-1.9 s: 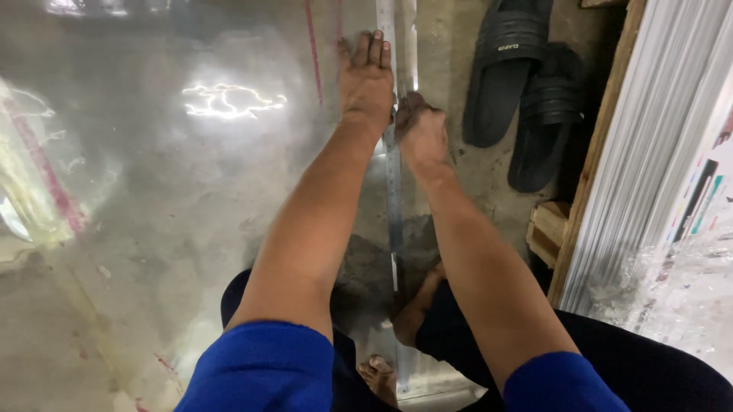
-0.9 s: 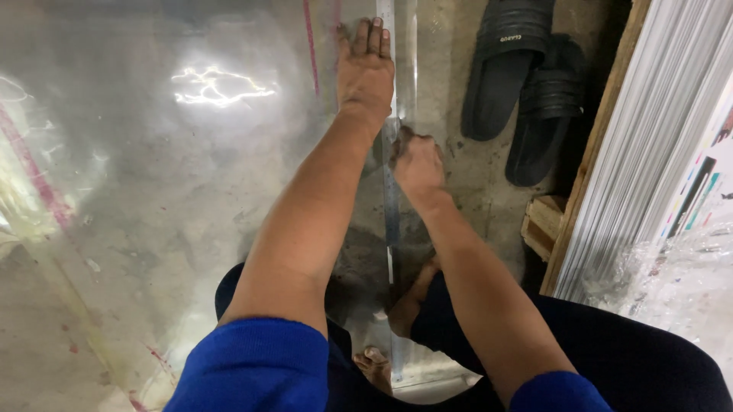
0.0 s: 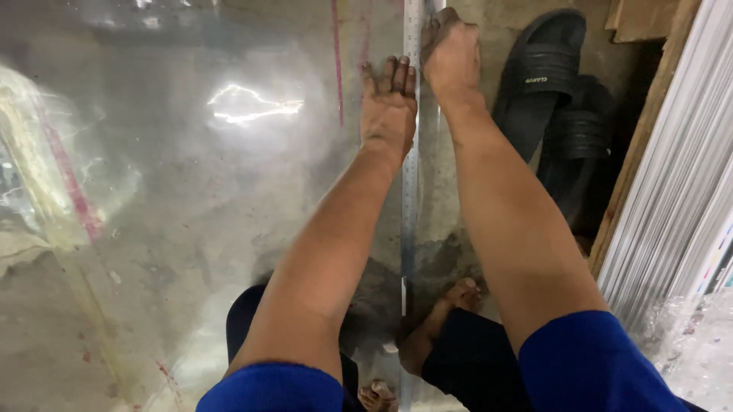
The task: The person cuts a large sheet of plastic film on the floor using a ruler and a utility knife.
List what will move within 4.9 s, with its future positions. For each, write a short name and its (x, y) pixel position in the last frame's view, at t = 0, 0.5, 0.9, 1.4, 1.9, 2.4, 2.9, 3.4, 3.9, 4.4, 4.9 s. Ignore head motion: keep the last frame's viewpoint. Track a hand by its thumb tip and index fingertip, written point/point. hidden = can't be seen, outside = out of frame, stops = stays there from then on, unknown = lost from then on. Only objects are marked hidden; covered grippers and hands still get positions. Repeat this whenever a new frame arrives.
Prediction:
utility knife: (433, 23) (427, 36) (424, 100) (422, 163) (463, 166) (454, 62) (457, 56) (441, 42) (424, 28) (420, 22) (439, 31)
clear plastic film strip: (428, 114) (428, 114) (428, 114) (428, 114) (428, 114) (437, 147) (433, 126) (435, 123) (427, 131) stops
right hand: (432, 26)/(440, 21) (431, 45)/(436, 42) (425, 107)/(424, 107) (419, 176)/(420, 163) (454, 169)/(457, 157) (429, 74)/(435, 74) (434, 65)/(436, 68) (447, 12)/(448, 21) (427, 14)/(433, 28) (435, 16)/(437, 14) (439, 41)/(445, 32)

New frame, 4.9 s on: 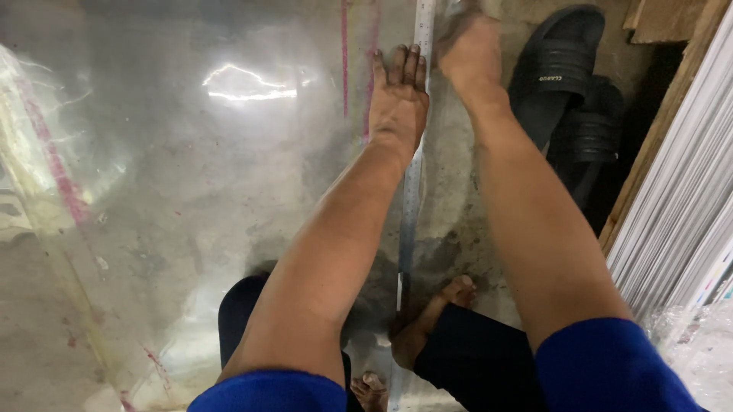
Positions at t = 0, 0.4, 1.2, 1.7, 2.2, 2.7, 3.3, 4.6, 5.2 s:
utility knife: (452, 21) (470, 4) (441, 7) (432, 5) (458, 39) outside outside outside outside
clear plastic film strip: (436, 120) (439, 112) (439, 117) (439, 117) (439, 117) (441, 112) (448, 89) (440, 92) (438, 87)
left hand: (403, 116)/(420, 59) (405, 113)/(419, 55) (410, 104)/(421, 54) (400, 119)/(419, 59) (409, 105)/(421, 55) (406, 109)/(420, 52) (411, 101)/(419, 54) (423, 72)/outside (422, 72)/outside
right hand: (452, 31)/(458, 22) (465, 8)/(466, 7) (445, 5)/(451, 6) (447, 7)/outside (461, 57)/(472, 43) outside (430, 3)/outside (437, 9)/(454, 3) (441, 11)/(444, 17)

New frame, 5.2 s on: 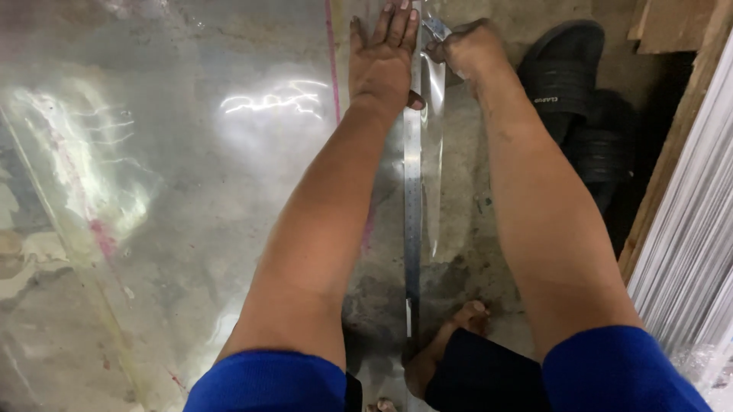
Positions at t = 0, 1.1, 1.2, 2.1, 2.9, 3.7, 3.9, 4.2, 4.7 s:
utility knife: (438, 29) (442, 20) (429, 14) (420, 17) (452, 9) (453, 13) (423, 15) (420, 10) (419, 22)
clear plastic film strip: (434, 120) (427, 135) (427, 135) (427, 135) (429, 120) (423, 130) stops
right hand: (431, 50)/(435, 55) (445, 36)/(449, 22) (433, 27)/(438, 22) (427, 32)/(430, 21) (422, 13)/(429, 8) (450, 22)/(449, 15) (431, 29)/(437, 21) (423, 23)/(427, 10) (419, 44)/(422, 34)

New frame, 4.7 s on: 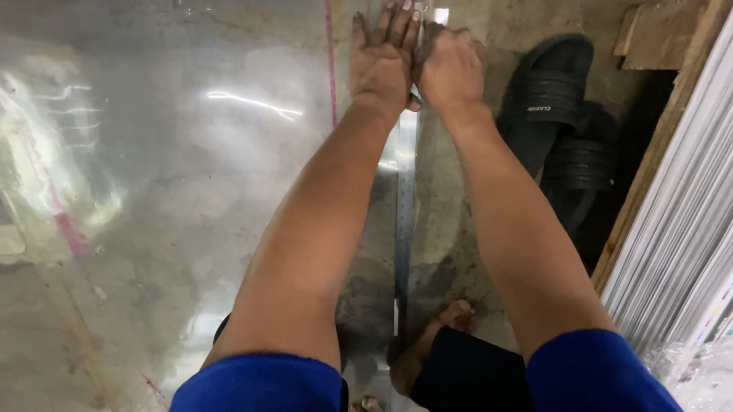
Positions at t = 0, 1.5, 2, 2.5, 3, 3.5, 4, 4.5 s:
utility knife: (426, 30) (435, 18) (465, 21) (428, 19) (425, 43) (462, 30) (461, 18) (464, 14)
clear plastic film strip: (427, 137) (434, 122) (430, 131) stops
right hand: (425, 51)/(428, 42) (437, 26)/(441, 9) (456, 21)/(458, 18) (427, 33)/(433, 25) (422, 70)/(430, 56) (431, 56)/(462, 39) (423, 46)/(450, 16) (450, 16)/(456, 5)

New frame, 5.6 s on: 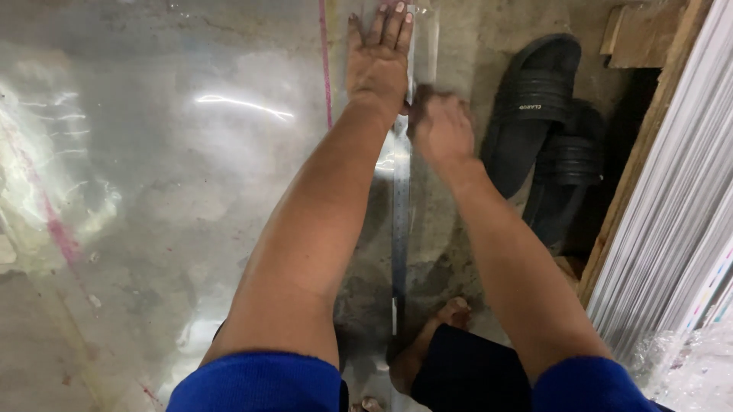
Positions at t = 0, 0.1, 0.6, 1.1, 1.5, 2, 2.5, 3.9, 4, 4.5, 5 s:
utility knife: (417, 101) (426, 103) (442, 16) (433, 17) (454, 22) (428, 168) (443, 164) (425, 192) (423, 190) (420, 186) (414, 216)
clear plastic film strip: (424, 69) (424, 69) (424, 118) (424, 119) (425, 122) (430, 131) (446, 142) (418, 191) stops
left hand: (403, 110)/(406, 14) (402, 114)/(406, 14) (402, 114)/(407, 15) (403, 115)/(407, 16) (401, 116)/(406, 18) (400, 118)/(405, 24) (404, 120)/(411, 42) (394, 251)/(404, 186) (391, 239)/(405, 186) (389, 239)/(408, 185) (397, 237)/(403, 184)
right hand: (413, 113)/(421, 97) (429, 115)/(434, 96) (417, 24)/(433, 30) (422, 21)/(431, 36) (437, 29)/(445, 42) (401, 169)/(438, 156) (406, 169)/(439, 166) (424, 192)/(431, 185) (423, 187)/(432, 183) (414, 198)/(422, 186) (417, 237)/(424, 224)

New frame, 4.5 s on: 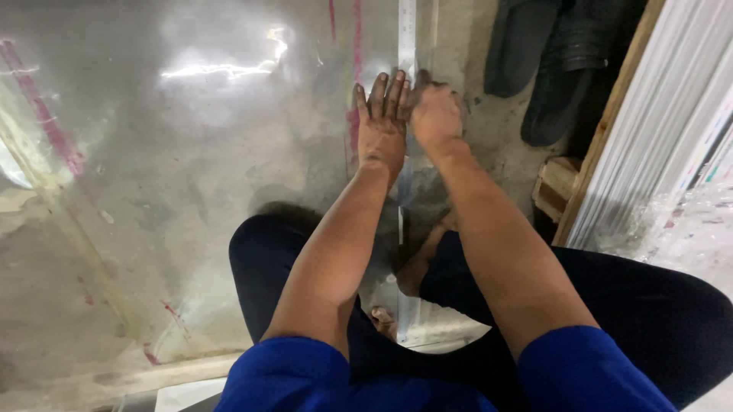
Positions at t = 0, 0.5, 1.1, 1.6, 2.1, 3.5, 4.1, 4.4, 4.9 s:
utility knife: (419, 82) (414, 117) (415, 105) (413, 92) (407, 132) hidden (419, 156) (417, 148) (411, 142)
clear plastic film strip: (426, 51) (426, 51) (426, 51) (426, 51) (426, 51) (450, 116) hidden hidden hidden
left hand: (393, 140)/(408, 82) (400, 138)/(402, 82) (401, 118)/(402, 77) (393, 135)/(401, 81) (393, 127)/(401, 81) (386, 128)/(399, 81) (403, 146)/(403, 75) (387, 123)/(403, 73) (389, 119)/(402, 75)
right hand: (414, 95)/(421, 82) (418, 136)/(424, 123) (416, 119)/(421, 112) (414, 108)/(419, 93) (413, 149)/(416, 135) (449, 122)/(463, 126) (425, 167)/(431, 153) (417, 162)/(423, 151) (413, 162)/(416, 147)

